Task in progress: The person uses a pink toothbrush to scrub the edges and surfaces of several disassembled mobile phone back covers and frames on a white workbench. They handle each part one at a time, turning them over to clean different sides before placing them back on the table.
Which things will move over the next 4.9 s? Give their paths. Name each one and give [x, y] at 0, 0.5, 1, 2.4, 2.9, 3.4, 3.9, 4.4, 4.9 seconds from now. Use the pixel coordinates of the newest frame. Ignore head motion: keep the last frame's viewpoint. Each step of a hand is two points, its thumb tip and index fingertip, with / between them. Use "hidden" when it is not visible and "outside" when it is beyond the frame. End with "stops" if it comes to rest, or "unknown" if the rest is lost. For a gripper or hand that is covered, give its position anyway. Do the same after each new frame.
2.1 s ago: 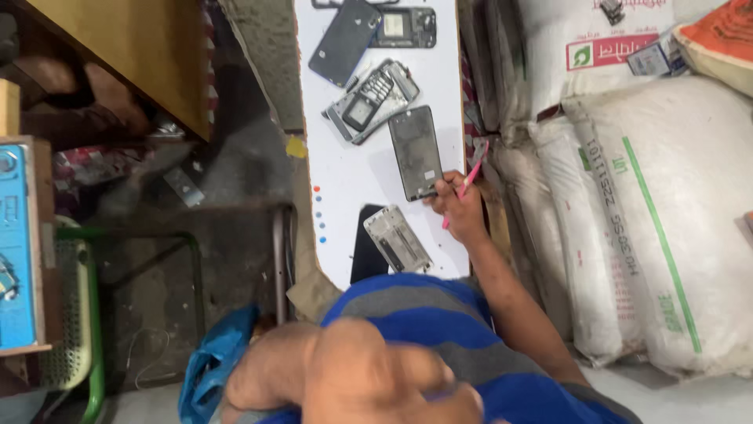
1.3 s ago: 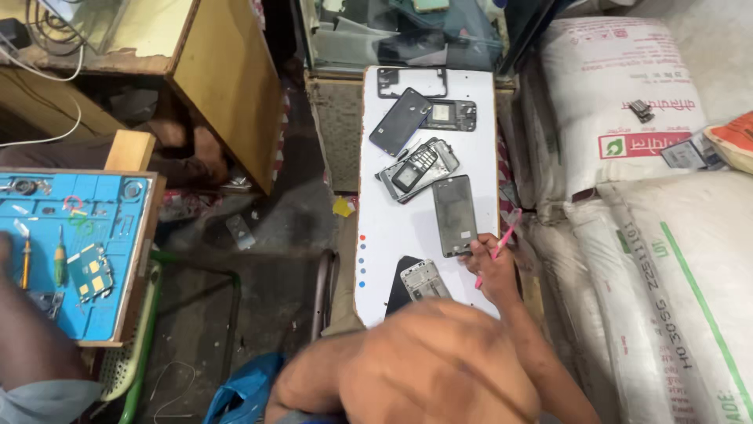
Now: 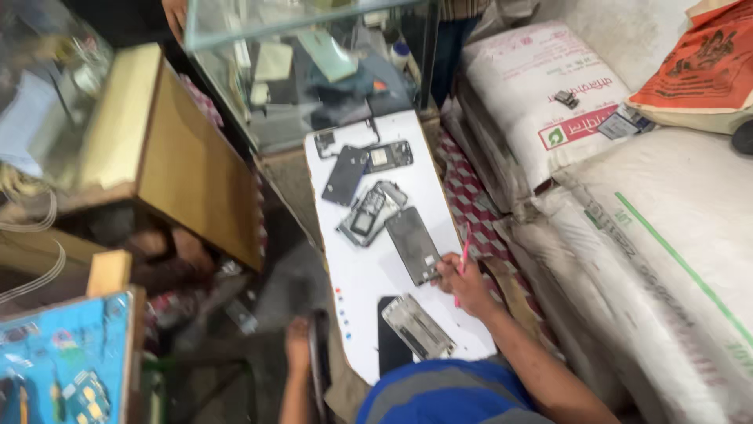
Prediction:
pink toothbrush: [462, 263] [464, 266] [461, 265] [424, 273] [409, 286] [443, 261] [398, 298] [426, 270] [406, 289]
dark grey phone back cover: [414, 245] [415, 247] [413, 246] [389, 272] [393, 263] [390, 268] [387, 266] [392, 273] [393, 272]
left hand: [312, 321]/[316, 323] [317, 339]/[325, 335] [301, 325]/[301, 328] [347, 273]/[370, 260] [354, 273]/[380, 251] [354, 275]/[371, 255] [351, 277]/[373, 256] [354, 279]/[378, 259] [359, 280]/[381, 260]
right hand: [440, 264]/[440, 270] [440, 268]/[440, 272] [438, 266]/[438, 270] [420, 283]/[411, 262] [421, 283]/[403, 274] [431, 264]/[430, 250] [412, 290]/[396, 286] [421, 280]/[408, 273] [420, 286]/[401, 278]

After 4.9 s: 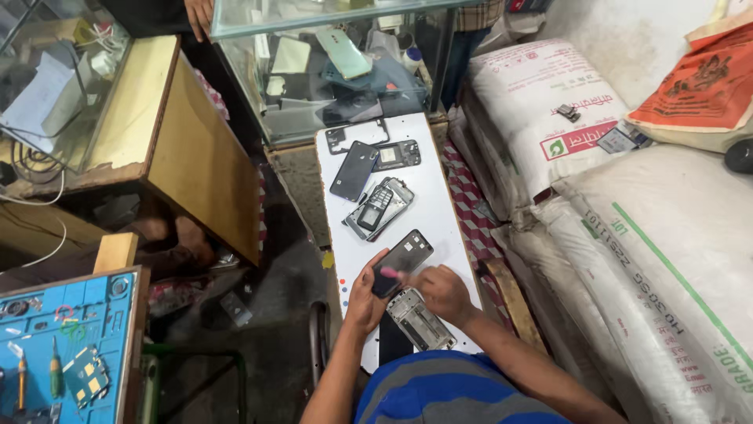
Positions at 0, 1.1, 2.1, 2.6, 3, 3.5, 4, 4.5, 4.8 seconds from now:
pink toothbrush: [412, 280] [437, 258] [433, 242] [442, 258] [436, 255] [446, 275] [428, 307] [453, 271] [461, 256]
dark grey phone back cover: [400, 263] [402, 261] [397, 253] [398, 257] [397, 257] [388, 258] [422, 270] [412, 261] [413, 265]
left hand: [367, 268]/[389, 251] [370, 266]/[392, 251] [358, 256]/[382, 239] [360, 259]/[385, 242] [358, 262]/[382, 247] [349, 271]/[368, 249] [384, 279]/[403, 262] stops
right hand: [425, 278]/[408, 269] [431, 267]/[420, 258] [441, 251]/[423, 236] [445, 262]/[431, 246] [442, 266]/[429, 246] [443, 282]/[436, 262] [438, 313]/[435, 309] [440, 286]/[448, 294] [454, 273]/[451, 264]

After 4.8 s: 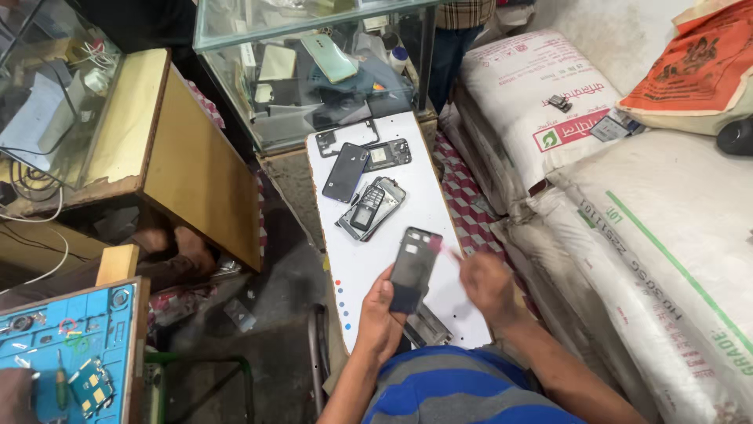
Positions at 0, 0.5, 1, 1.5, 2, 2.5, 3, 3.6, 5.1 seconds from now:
pink toothbrush: [461, 258] [419, 303] [421, 306] [459, 272] [550, 219] [581, 153] [498, 253] [487, 201] [498, 263]
dark grey phone back cover: [413, 270] [415, 266] [425, 265] [421, 271] [381, 277] [388, 271] stops
left hand: [385, 280]/[404, 264] [380, 278]/[402, 261] [388, 289]/[409, 276] [400, 280]/[412, 268] [359, 278]/[364, 269] [368, 274]/[369, 270] [373, 277]/[373, 274] [373, 277]/[372, 277] [378, 280]/[372, 281]
right hand: [456, 275]/[452, 267] [427, 308]/[413, 300] [426, 316]/[413, 308] [459, 284]/[450, 277] [541, 231]/[540, 209] [578, 149]/[572, 140] [495, 303]/[457, 290] [488, 235]/[478, 221] [504, 291]/[475, 268]

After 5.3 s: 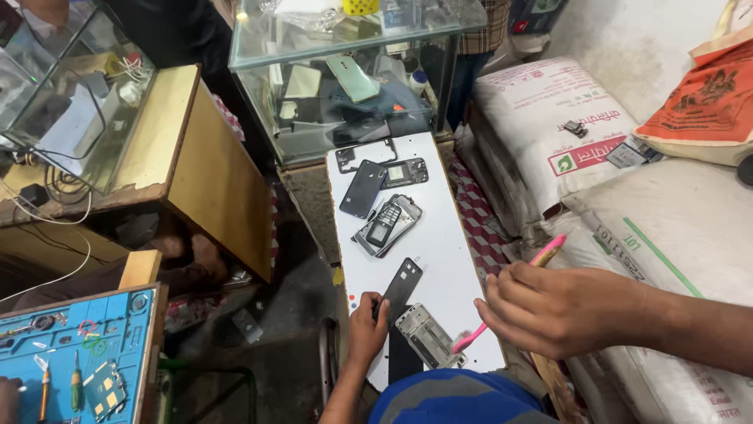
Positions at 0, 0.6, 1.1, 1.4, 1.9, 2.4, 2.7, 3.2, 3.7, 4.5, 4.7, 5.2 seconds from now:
pink toothbrush: [508, 293] [507, 295] [506, 295] [506, 295] [459, 288] [428, 297] [427, 297] [430, 321] [426, 347] [427, 348] [430, 336] [436, 358]
dark grey phone back cover: [399, 292] [398, 293] [399, 293] [398, 293] [400, 292] [399, 291] [399, 291] [400, 294] [395, 294] [372, 283] stops
left hand: [385, 301]/[379, 301] [386, 302]/[381, 297] [385, 302]/[381, 298] [384, 302]/[381, 298] [387, 301]/[383, 297] [384, 301]/[381, 294] [385, 301]/[382, 295] [383, 302]/[380, 296] [380, 308]/[376, 302] [359, 293]/[363, 291] stops
right hand: [516, 319]/[487, 296] [513, 320]/[485, 299] [511, 321]/[484, 298] [509, 322]/[480, 299] [458, 296]/[446, 279] [430, 307]/[420, 290] [434, 307]/[421, 292] [427, 350]/[422, 311] [431, 365]/[429, 343] [435, 371]/[429, 339] [432, 367]/[429, 330] [448, 370]/[433, 355]

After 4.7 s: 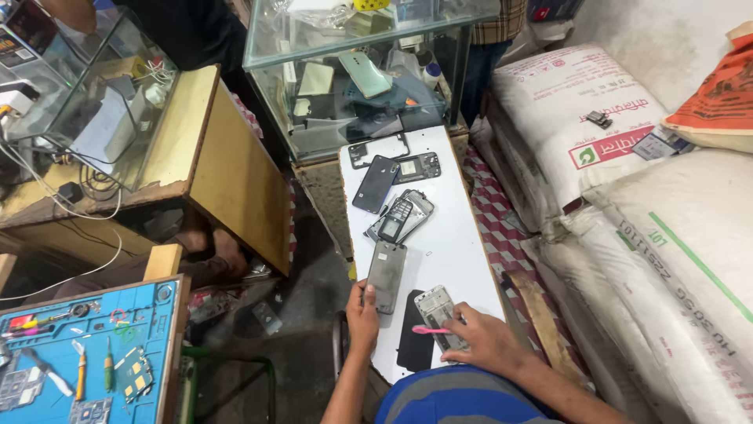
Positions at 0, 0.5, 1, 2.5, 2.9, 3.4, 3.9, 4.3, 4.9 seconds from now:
pink toothbrush: [445, 331] [451, 353] [448, 335] [437, 281] [420, 295] [434, 283] [420, 292] [424, 294] [440, 267]
dark grey phone back cover: [384, 277] [383, 276] [388, 278] [416, 273] [416, 273] [415, 273] [421, 275] [422, 273] [407, 280]
silver phone frame: [444, 319] [444, 331] [432, 351] stops
left hand: [370, 286]/[375, 284] [369, 286]/[374, 284] [375, 287]/[380, 284] [386, 280]/[400, 273] [387, 280]/[400, 271] [384, 281]/[401, 272] [385, 281]/[399, 274] [385, 279]/[398, 276] [384, 279]/[392, 286]
right hand: [447, 361]/[444, 325] [463, 365]/[448, 349] [451, 350]/[445, 334] [438, 286]/[430, 286] [435, 293]/[413, 283] [437, 291]/[420, 280] [431, 293]/[413, 281] [435, 293]/[416, 284] [441, 276]/[427, 259]

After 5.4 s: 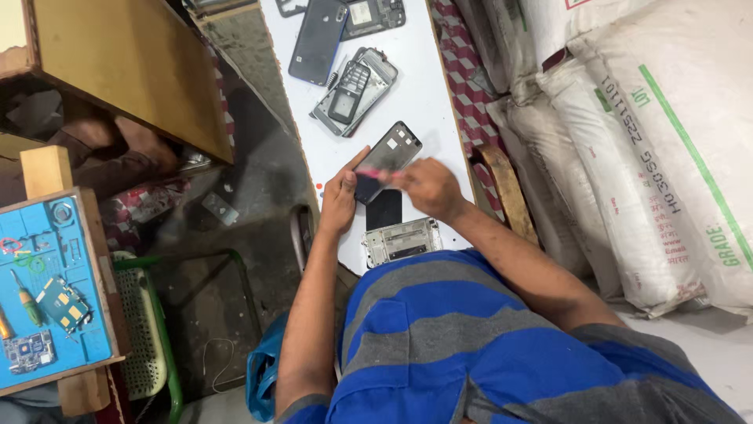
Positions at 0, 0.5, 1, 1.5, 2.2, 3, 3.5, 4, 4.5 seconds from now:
pink toothbrush: [394, 178] [403, 169] [390, 183] [385, 199] [404, 172] [435, 140] [430, 152] [438, 168] [381, 191]
dark grey phone back cover: [385, 161] [380, 164] [373, 162] [375, 159] [373, 154] [373, 160] [365, 154] [352, 148] [376, 134]
left hand: [350, 173]/[363, 156] [341, 177]/[368, 153] [341, 173]/[363, 148] [340, 173]/[364, 150] [338, 172]/[358, 153] [346, 171]/[363, 153] [332, 165]/[349, 141] [316, 165]/[328, 147] [331, 159]/[362, 132]
right hand: [411, 173]/[395, 169] [406, 184]/[390, 174] [400, 187]/[379, 175] [401, 192]/[378, 186] [416, 170]/[416, 170] [437, 151]/[416, 141] [438, 160]/[420, 151] [436, 174]/[429, 172] [391, 196]/[366, 185]

